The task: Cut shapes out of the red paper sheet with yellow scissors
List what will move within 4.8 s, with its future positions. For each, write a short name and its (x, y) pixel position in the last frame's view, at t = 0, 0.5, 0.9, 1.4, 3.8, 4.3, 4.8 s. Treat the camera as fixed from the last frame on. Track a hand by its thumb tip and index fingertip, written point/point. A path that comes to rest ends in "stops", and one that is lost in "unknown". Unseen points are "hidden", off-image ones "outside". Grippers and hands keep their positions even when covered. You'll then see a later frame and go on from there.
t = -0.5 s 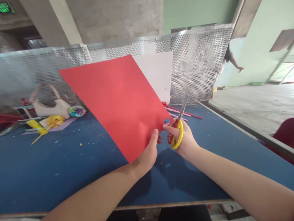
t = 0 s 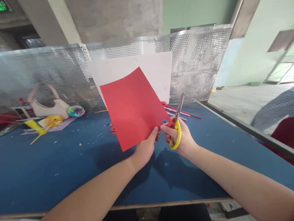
red paper sheet: (133, 109) (89, 93) (95, 99) hidden hidden (109, 92) (114, 89)
yellow-handled scissors: (177, 123) (165, 137) (162, 140) (162, 142) (167, 142) (166, 141) (167, 140)
left hand: (156, 126)/(158, 136) (136, 116)/(141, 122) (133, 112)/(136, 118) unknown
right hand: (160, 125)/(169, 122) (155, 137)/(159, 140) (153, 143)/(155, 143) (154, 144)/(154, 143) (159, 146)/(161, 148) (160, 144)/(160, 146) (160, 143)/(161, 145)

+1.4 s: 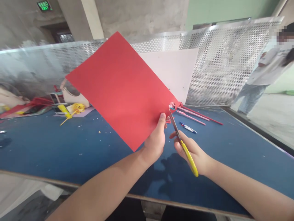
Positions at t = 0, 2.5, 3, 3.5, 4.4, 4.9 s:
red paper sheet: hidden hidden (134, 85) (139, 83) (142, 79) (151, 76)
yellow-handled scissors: (181, 142) (187, 143) (186, 142) (187, 141) stops
right hand: (174, 143)/(171, 142) (180, 145)/(179, 148) (180, 144)/(178, 146) (180, 142)/(179, 145) (181, 139)/(181, 144) (181, 139)/(181, 144)

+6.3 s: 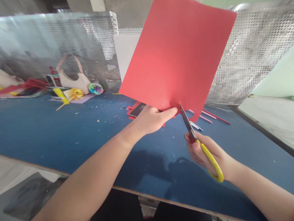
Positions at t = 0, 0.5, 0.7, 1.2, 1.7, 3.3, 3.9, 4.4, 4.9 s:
red paper sheet: (177, 58) (182, 61) (182, 61) (188, 63) (189, 62) (191, 85) (169, 85) (181, 116) (166, 126)
yellow-handled scissors: (197, 141) (196, 141) (196, 141) (195, 143) (195, 143) hidden (195, 143) (196, 147) (196, 147)
left hand: (178, 108)/(171, 118) (177, 109)/(167, 121) (176, 109)/(172, 118) (173, 111)/(172, 115) (170, 112)/(165, 118) (166, 120)/(164, 118) (173, 111)/(171, 113) (175, 98)/(162, 110) (172, 99)/(158, 111)
right hand: (191, 144)/(186, 147) (190, 145)/(187, 149) (190, 145)/(189, 149) (188, 147)/(189, 150) (188, 147)/(192, 153) unknown

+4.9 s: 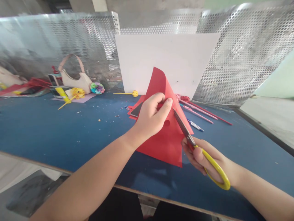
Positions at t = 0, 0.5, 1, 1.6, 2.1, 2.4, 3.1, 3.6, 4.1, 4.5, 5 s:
red paper sheet: (166, 126) (162, 134) (163, 133) (163, 119) (163, 117) (162, 126) (167, 125) (167, 125) (166, 127) (162, 129) (159, 131)
yellow-handled scissors: (196, 147) (196, 146) (196, 146) (192, 140) (198, 144) (199, 145) stops
left hand: (172, 99)/(159, 111) (171, 99)/(158, 111) (173, 99)/(157, 110) (169, 99)/(156, 109) (169, 98)/(152, 108) (171, 98)/(154, 109) stops
right hand: (193, 148)/(189, 158) (194, 148)/(190, 159) (190, 148)/(186, 155) (185, 148)/(180, 139) (197, 153)/(181, 144) (202, 152)/(181, 148) (208, 150)/(186, 150) (203, 151)/(186, 150) (202, 153)/(186, 151) (200, 152)/(185, 150) (208, 156)/(186, 150)

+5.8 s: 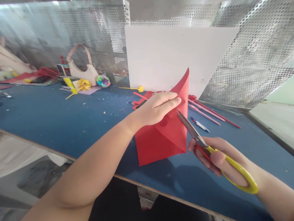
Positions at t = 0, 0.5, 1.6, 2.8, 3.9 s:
red paper sheet: (165, 129) (165, 130) (165, 128) (173, 128) (180, 119)
yellow-handled scissors: (209, 149) (208, 149) (206, 148) (206, 153) (207, 142)
left hand: (183, 98)/(165, 107) (184, 100)/(168, 110) (183, 100)/(166, 109) (182, 111)/(177, 118) (185, 104)/(173, 105)
right hand: (213, 154)/(196, 159) (215, 156)/(190, 154) (212, 155)/(189, 152) (210, 163)/(191, 159) (200, 146)/(190, 140)

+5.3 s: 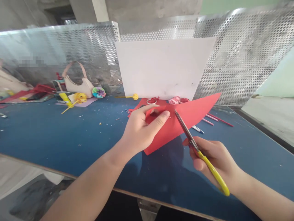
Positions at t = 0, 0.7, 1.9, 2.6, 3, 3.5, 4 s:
red paper sheet: (174, 124) (174, 124) (179, 129) (175, 130) (173, 130) (172, 132) (170, 133)
left hand: (170, 112)/(166, 118) (169, 112)/(166, 120) (168, 117)/(164, 120) (166, 116)/(160, 123) (168, 114)/(166, 118) (167, 115)/(161, 124) (167, 118)/(160, 126)
right hand: (193, 166)/(186, 152) (197, 171)/(183, 153) (197, 169)/(185, 152) (201, 170)/(185, 151) (200, 168)/(185, 151) stops

